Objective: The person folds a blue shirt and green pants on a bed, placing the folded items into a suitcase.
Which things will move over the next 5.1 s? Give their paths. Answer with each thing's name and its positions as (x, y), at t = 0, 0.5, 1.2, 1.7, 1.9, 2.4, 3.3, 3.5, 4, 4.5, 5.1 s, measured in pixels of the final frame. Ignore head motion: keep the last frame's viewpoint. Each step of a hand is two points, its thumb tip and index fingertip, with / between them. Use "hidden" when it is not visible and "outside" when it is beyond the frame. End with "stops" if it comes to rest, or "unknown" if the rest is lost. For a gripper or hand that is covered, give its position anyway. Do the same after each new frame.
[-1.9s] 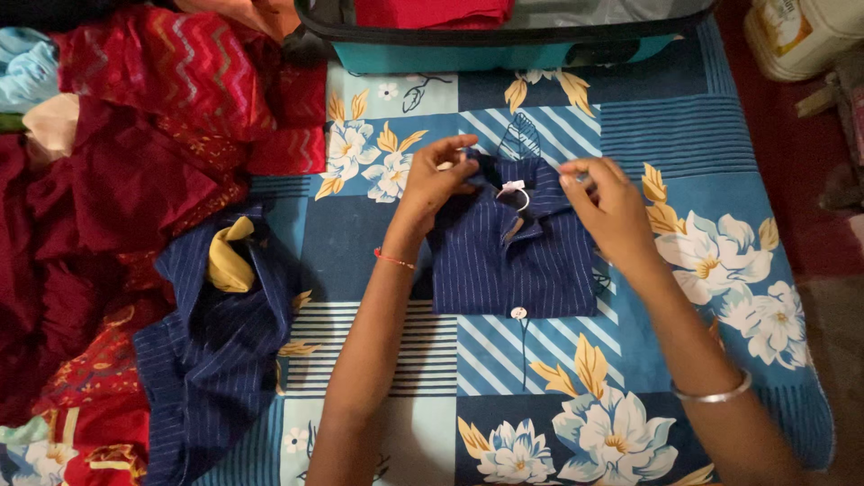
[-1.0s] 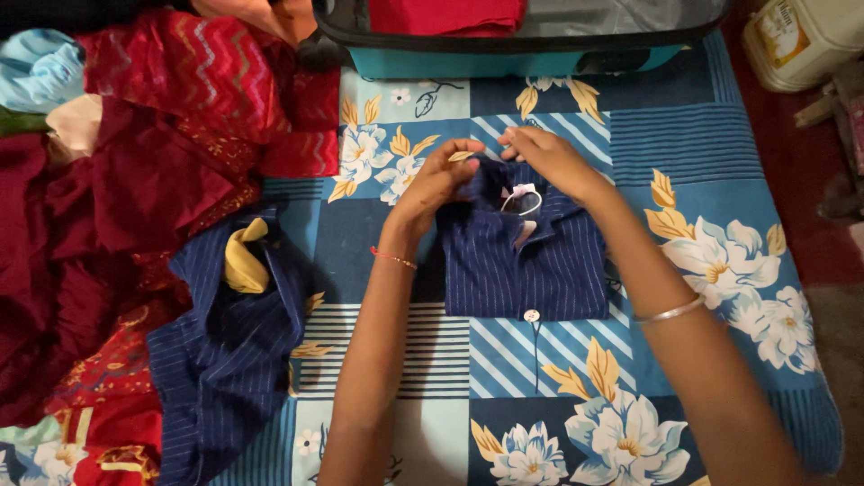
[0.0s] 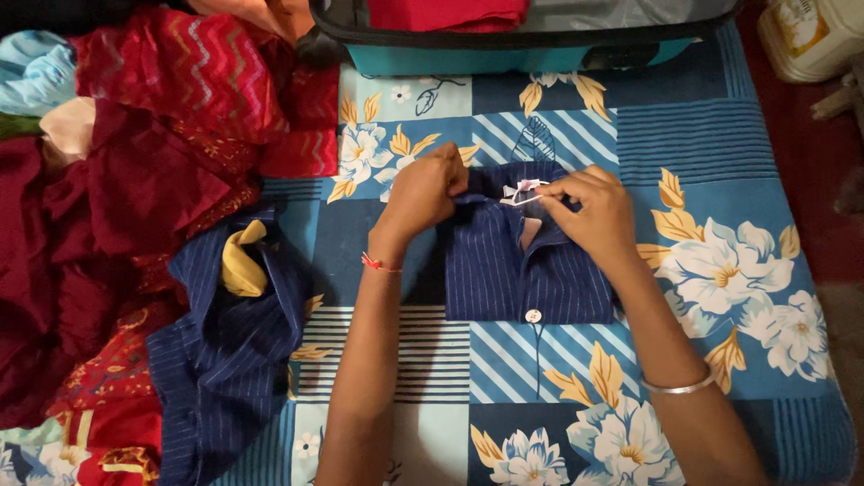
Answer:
left hand: (447, 193)/(447, 188) (479, 228)/(475, 209) (514, 214)/(513, 205) (502, 235)/(505, 225) (492, 189)/(489, 188) (491, 183)/(488, 185) (496, 180)/(478, 149) (498, 177)/(486, 144) (506, 173)/(490, 164) (495, 186)/(489, 179) (476, 183)/(476, 174)
right hand: (540, 198)/(544, 192) (545, 195)/(531, 187) (531, 232)/(529, 220) (532, 242)/(534, 224) (550, 252)/(537, 242) (531, 254)/(529, 247) (492, 242)/(487, 220) (494, 242)/(484, 229) (508, 239)/(503, 225) (518, 197)/(506, 176) (505, 182)/(505, 172)

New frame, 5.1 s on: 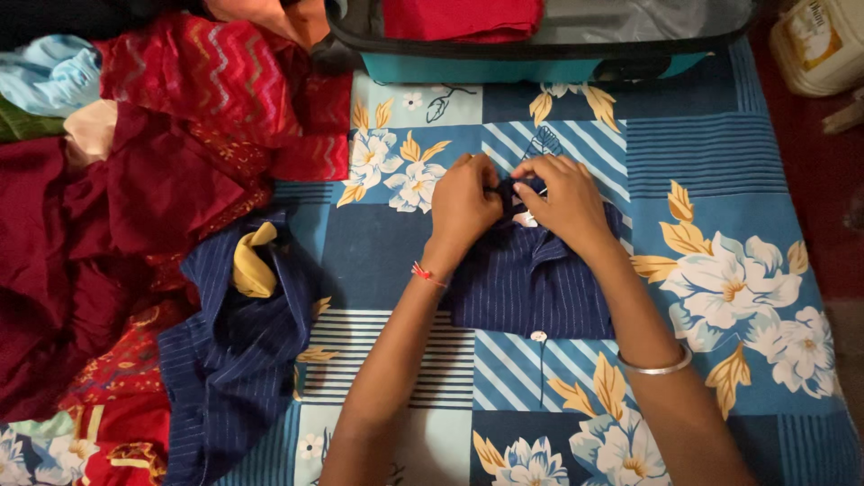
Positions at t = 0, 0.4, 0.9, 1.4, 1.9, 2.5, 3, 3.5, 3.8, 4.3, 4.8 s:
left hand: (488, 189)/(488, 180) (483, 209)/(485, 190) (511, 180)/(492, 176) (504, 227)/(503, 216) (498, 224)/(502, 215) (503, 200)/(514, 195) (508, 207)/(497, 197) (492, 262)/(493, 249) (529, 282)/(541, 235) (499, 254)/(500, 228) (532, 269)/(535, 243)
right hand: (518, 189)/(518, 179) (523, 181)/(529, 173) (527, 181)/(531, 172) (565, 205)/(568, 193) (527, 229)/(539, 204) (548, 230)/(560, 233) (540, 235)/(551, 232) (563, 254)/(553, 241) (569, 235)/(561, 221) (526, 252)/(541, 238) (556, 237)/(558, 231)

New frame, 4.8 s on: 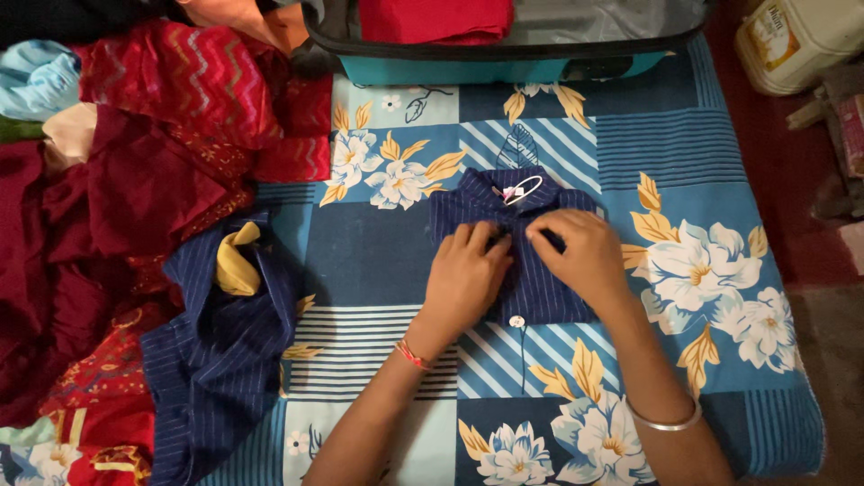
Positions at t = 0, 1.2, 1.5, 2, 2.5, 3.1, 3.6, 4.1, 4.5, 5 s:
navy pinstriped shirt: (516, 252) (523, 253) (519, 250) (522, 252) (521, 254) (561, 82) outside (580, 2) outside outside
left hand: (508, 263)/(510, 238) (507, 260)/(510, 214) (471, 217)/(412, 180) (484, 255)/(453, 227) (463, 257)/(465, 229) (491, 84)/(494, 47) outside outside outside outside
right hand: (530, 232)/(532, 227) (538, 232)/(540, 222) (597, 244)/(612, 219) (561, 259)/(588, 238) (590, 252)/(580, 228) (647, 83)/(634, 47) outside outside outside outside

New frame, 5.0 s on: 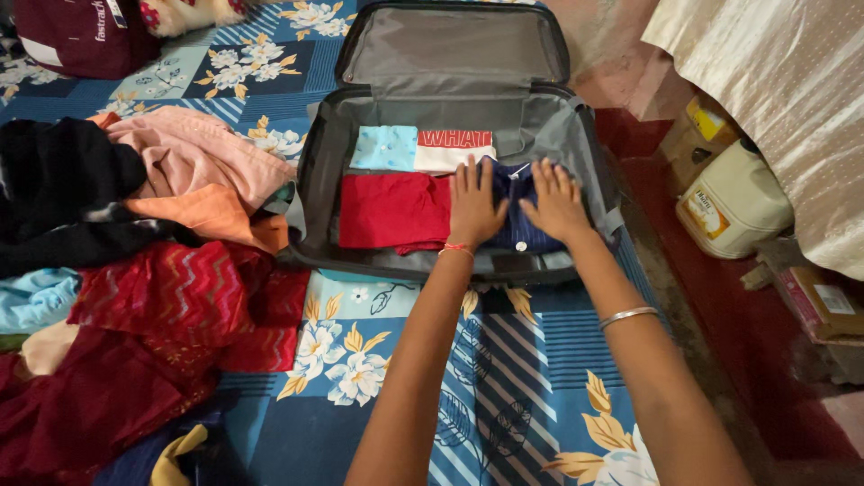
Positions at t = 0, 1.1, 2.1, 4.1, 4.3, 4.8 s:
navy pinstriped shirt: (517, 209) (498, 248) stops
light blue printed shorts: (36, 300) (36, 300) (36, 300) (113, 346) (229, 328) (492, 467)
peach satin cloth: (49, 347) (49, 347) (49, 347) (55, 390) (82, 408) (124, 399)
left hand: (505, 203)/(483, 161) (502, 200)/(469, 172) (179, 403)/(160, 378) (82, 368)/(57, 351) (130, 455)/(94, 411) outside/(444, 456)
right hand: (521, 203)/(537, 161) (539, 195)/(544, 172) (213, 383)/(201, 359) (150, 342)/(149, 307) (227, 369)/(241, 318) (492, 449)/(511, 446)

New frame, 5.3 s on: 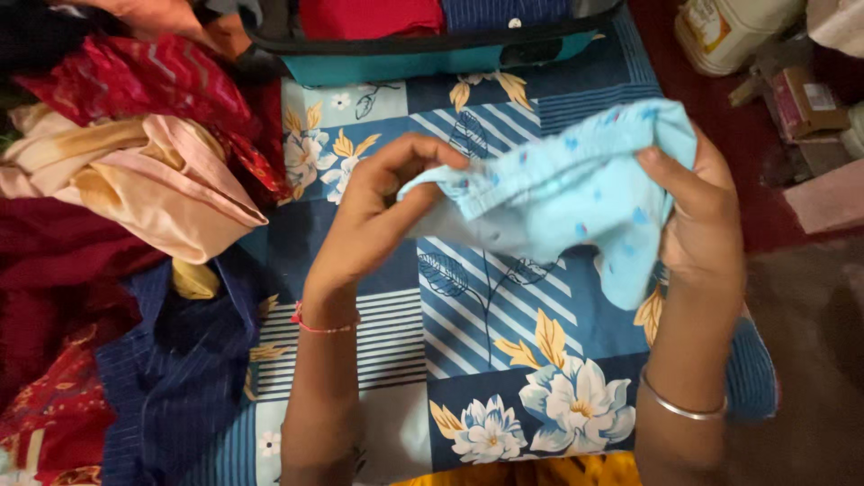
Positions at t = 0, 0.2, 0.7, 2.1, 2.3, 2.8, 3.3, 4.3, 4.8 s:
light blue printed shorts: (560, 196) (512, 225) (488, 191) (460, 121) (472, 98) (482, 150) (488, 87) (475, 223) (475, 223)
left hand: (439, 186)/(451, 160) (413, 152)/(424, 140) (426, 195)/(402, 150) (470, 126)/(466, 99) (507, 148)/(503, 117) (480, 139)/(479, 107) (465, 116)/(472, 83) (485, 220)/(447, 157) (453, 195)/(440, 177)
right hand: (654, 151)/(644, 122) (615, 149)/(607, 124) (560, 173)/(572, 149) (481, 112)/(499, 85) (504, 110)/(524, 58) (526, 122)/(526, 83) (535, 128)/(538, 90) (500, 214)/(518, 164) (511, 179)/(522, 167)

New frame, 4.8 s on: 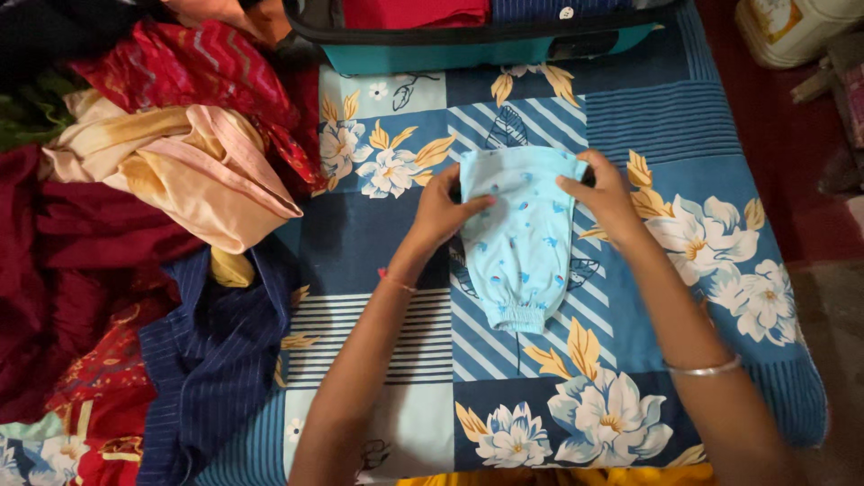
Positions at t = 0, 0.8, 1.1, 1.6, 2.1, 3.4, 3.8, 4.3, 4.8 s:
light blue printed shorts: (518, 235) (522, 283) (522, 284) (522, 294) (523, 282) outside outside outside outside
left hand: (497, 202)/(484, 183) (436, 292)/(469, 271) (482, 277)/(454, 242) (481, 289)/(475, 263) (501, 292)/(493, 241) outside outside outside outside
right hand: (558, 188)/(570, 175) (600, 292)/(580, 285) (569, 287)/(584, 246) (552, 311)/(569, 268) (571, 294)/(579, 232) outside outside outside outside

